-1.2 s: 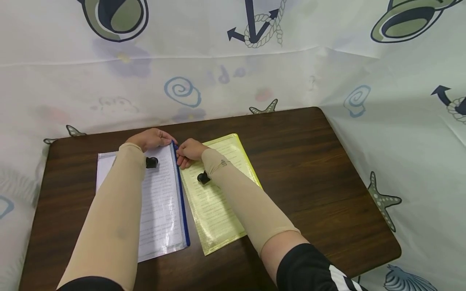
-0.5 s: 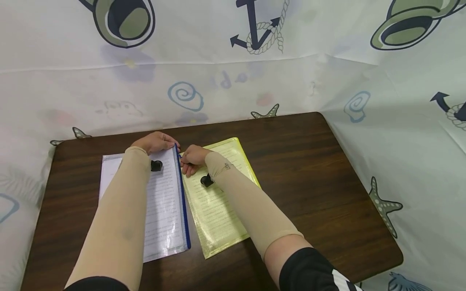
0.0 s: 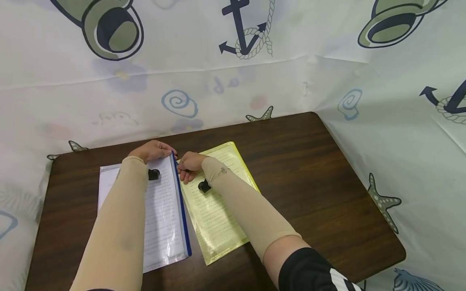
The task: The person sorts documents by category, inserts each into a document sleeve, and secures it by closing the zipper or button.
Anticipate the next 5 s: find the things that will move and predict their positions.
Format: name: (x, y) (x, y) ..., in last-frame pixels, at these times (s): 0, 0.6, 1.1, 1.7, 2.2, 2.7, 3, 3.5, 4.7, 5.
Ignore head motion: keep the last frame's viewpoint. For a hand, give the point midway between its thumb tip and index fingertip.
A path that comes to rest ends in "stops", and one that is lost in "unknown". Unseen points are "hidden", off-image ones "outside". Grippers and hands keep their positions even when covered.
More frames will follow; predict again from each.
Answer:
yellow zippered document sleeve: (221, 201) (223, 202) (223, 202) (226, 204) (226, 203) (230, 204) (230, 203) (230, 203) (233, 204) (236, 206)
right hand: (173, 171) (174, 176) (174, 176) (175, 181) (174, 181) (176, 187) (176, 187) (177, 187) (179, 195) (179, 199)

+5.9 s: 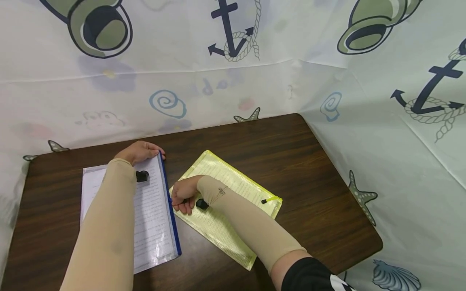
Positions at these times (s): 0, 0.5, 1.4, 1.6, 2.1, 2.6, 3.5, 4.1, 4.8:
yellow zippered document sleeve: (226, 207) (226, 207) (228, 212) (228, 211) (229, 212) (231, 213) (234, 212) stops
right hand: (170, 205) (170, 207) (172, 214) (172, 214) (172, 214) (175, 222) (179, 225) (183, 228) (186, 234)

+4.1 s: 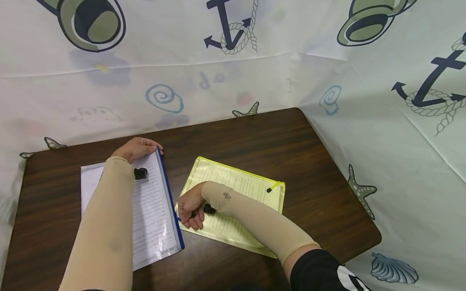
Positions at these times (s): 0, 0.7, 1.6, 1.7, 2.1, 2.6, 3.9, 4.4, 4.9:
yellow zippered document sleeve: (234, 207) (234, 207) (234, 207) (235, 207) (237, 209) (238, 209) (242, 213) (243, 216) (244, 212)
right hand: (181, 224) (185, 230) (185, 230) (186, 230) (190, 238) (190, 237) (199, 247) (201, 251) (195, 239)

